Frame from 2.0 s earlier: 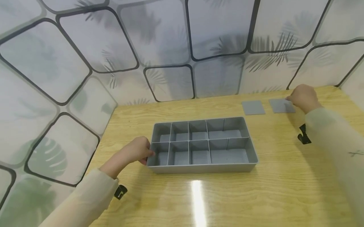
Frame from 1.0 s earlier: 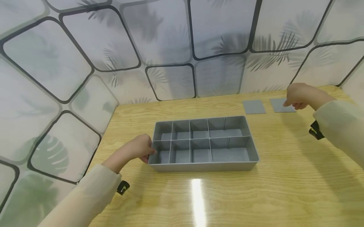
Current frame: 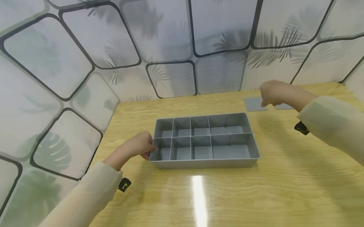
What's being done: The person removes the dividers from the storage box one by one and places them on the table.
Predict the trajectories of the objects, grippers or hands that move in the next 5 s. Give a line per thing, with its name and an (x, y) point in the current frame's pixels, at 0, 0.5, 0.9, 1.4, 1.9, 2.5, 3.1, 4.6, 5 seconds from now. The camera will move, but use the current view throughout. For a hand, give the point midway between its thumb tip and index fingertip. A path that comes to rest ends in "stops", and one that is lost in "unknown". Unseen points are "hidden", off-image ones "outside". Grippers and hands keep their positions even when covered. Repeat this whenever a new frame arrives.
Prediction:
gray square plastic divider: (209, 125) (209, 125) (209, 125) (209, 125) (210, 131) (210, 131) (209, 130) (207, 120) (214, 117)
right hand: (264, 106) (243, 111) (235, 111) (218, 121) (211, 131) (210, 132) (210, 128) (212, 112) (213, 108)

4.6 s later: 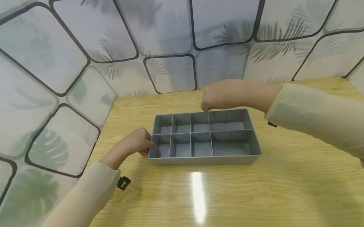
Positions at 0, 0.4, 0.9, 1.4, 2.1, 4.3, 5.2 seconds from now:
gray square plastic divider: (208, 118) (215, 114) (227, 110) (246, 98) (275, 88) (320, 92) hidden
right hand: (213, 109) (214, 105) (224, 100) (241, 88) (273, 78) (329, 94) unknown

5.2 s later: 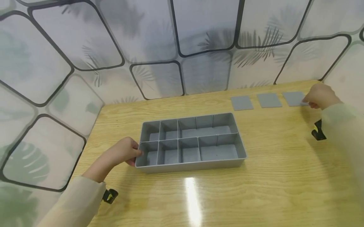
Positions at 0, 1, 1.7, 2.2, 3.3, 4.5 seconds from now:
gray square plastic divider: (199, 149) (199, 149) (199, 149) (199, 149) (199, 149) (198, 159)

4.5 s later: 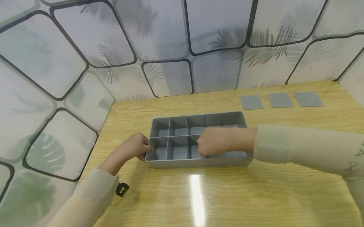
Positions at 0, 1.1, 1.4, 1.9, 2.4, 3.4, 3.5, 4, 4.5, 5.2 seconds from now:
gray square plastic divider: (206, 156) (208, 153) (208, 151) (213, 137) (240, 116) (262, 116) (261, 117) (259, 120) (262, 123) (261, 123)
right hand: (210, 147) (213, 140) (212, 136) (220, 127) (241, 107) (263, 109) (263, 111) (263, 116) (266, 119) (271, 117)

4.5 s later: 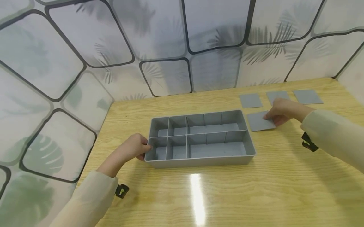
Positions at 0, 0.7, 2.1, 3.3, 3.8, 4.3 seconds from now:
right hand: (266, 117) (270, 115) (255, 110) (216, 113) (201, 118) (190, 125)

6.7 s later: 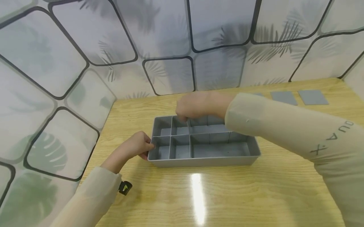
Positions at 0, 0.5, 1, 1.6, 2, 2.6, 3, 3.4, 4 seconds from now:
gray square plastic divider: (188, 125) (191, 119) (209, 103) (239, 101) (261, 105) (282, 110) (296, 110) (299, 116) (295, 116)
right hand: (189, 113) (193, 105) (210, 95) (237, 94) (261, 95) (284, 104) (298, 105) (303, 110) (299, 112)

